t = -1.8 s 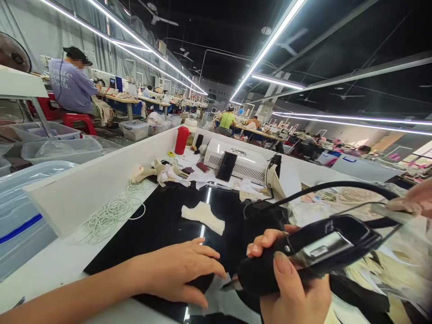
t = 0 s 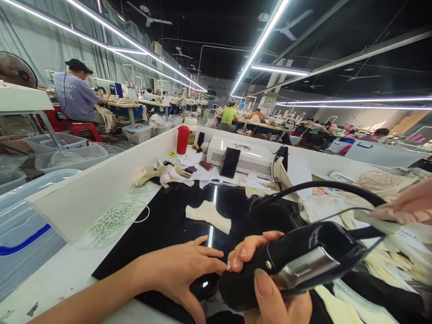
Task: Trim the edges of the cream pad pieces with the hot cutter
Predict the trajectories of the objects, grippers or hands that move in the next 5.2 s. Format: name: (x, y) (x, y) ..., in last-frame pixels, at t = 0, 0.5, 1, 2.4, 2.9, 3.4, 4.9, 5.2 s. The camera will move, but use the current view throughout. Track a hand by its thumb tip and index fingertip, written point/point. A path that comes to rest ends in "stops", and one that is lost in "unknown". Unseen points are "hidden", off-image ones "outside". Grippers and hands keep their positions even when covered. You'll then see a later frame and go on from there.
black handheld hot cutter: (294, 265) (331, 255) (326, 258) (324, 271) hidden hidden (336, 274) (340, 273)
thin translucent cream pad piece: (215, 306) (229, 289) (223, 289) (223, 285) (225, 288) (233, 285) (229, 290) (230, 290)
left hand: outside/(238, 279) (208, 306)/(208, 297) (213, 268)/(220, 269) outside/(240, 295) outside/(243, 296) (222, 313)/(231, 293) (219, 304)/(234, 306) (217, 320)/(233, 306)
right hand: (261, 262)/(266, 238) (294, 244)/(303, 232) (290, 249)/(303, 235) (290, 260)/(297, 246) unknown

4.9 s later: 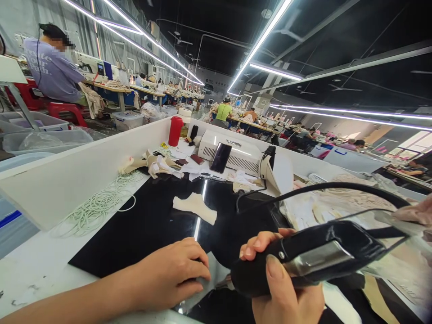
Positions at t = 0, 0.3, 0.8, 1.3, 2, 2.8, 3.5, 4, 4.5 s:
black handheld hot cutter: (304, 257) (308, 257) (306, 264) (306, 271) (322, 262) (335, 264) (339, 261) (358, 236) (358, 236)
thin translucent cream pad piece: (211, 274) (212, 274) (212, 275) (211, 278) (213, 278) (214, 279) (208, 278) (208, 271) (203, 234)
left hand: (200, 287)/(213, 288) (197, 301)/(213, 289) (199, 303)/(216, 289) (196, 303)/(213, 292) (204, 317)/(223, 293) (199, 313)/(224, 295) (198, 266)/(208, 256) (200, 262)/(201, 265) (199, 230)/(198, 225)
right hand: (269, 245)/(279, 235) (274, 250)/(282, 235) (272, 257)/(278, 240) (279, 266)/(280, 243) (286, 250)/(297, 239) (299, 248)/(314, 242) (298, 246)/(313, 236) unknown

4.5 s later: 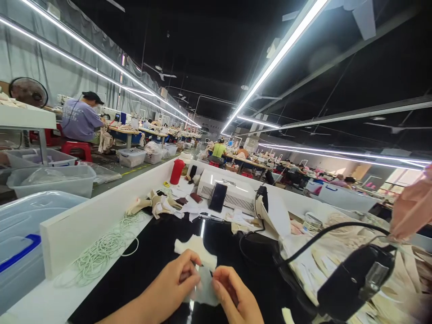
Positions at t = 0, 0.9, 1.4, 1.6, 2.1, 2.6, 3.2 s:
thin translucent cream pad piece: (205, 284) (194, 249) (193, 247) (190, 243) stops
left hand: (201, 279)/(200, 273) (196, 245)/(195, 234) (195, 242)/(196, 236) (210, 270)/(213, 269) outside outside outside
right hand: (214, 277)/(210, 279) (205, 252)/(201, 257) (191, 320)/(195, 317) unknown

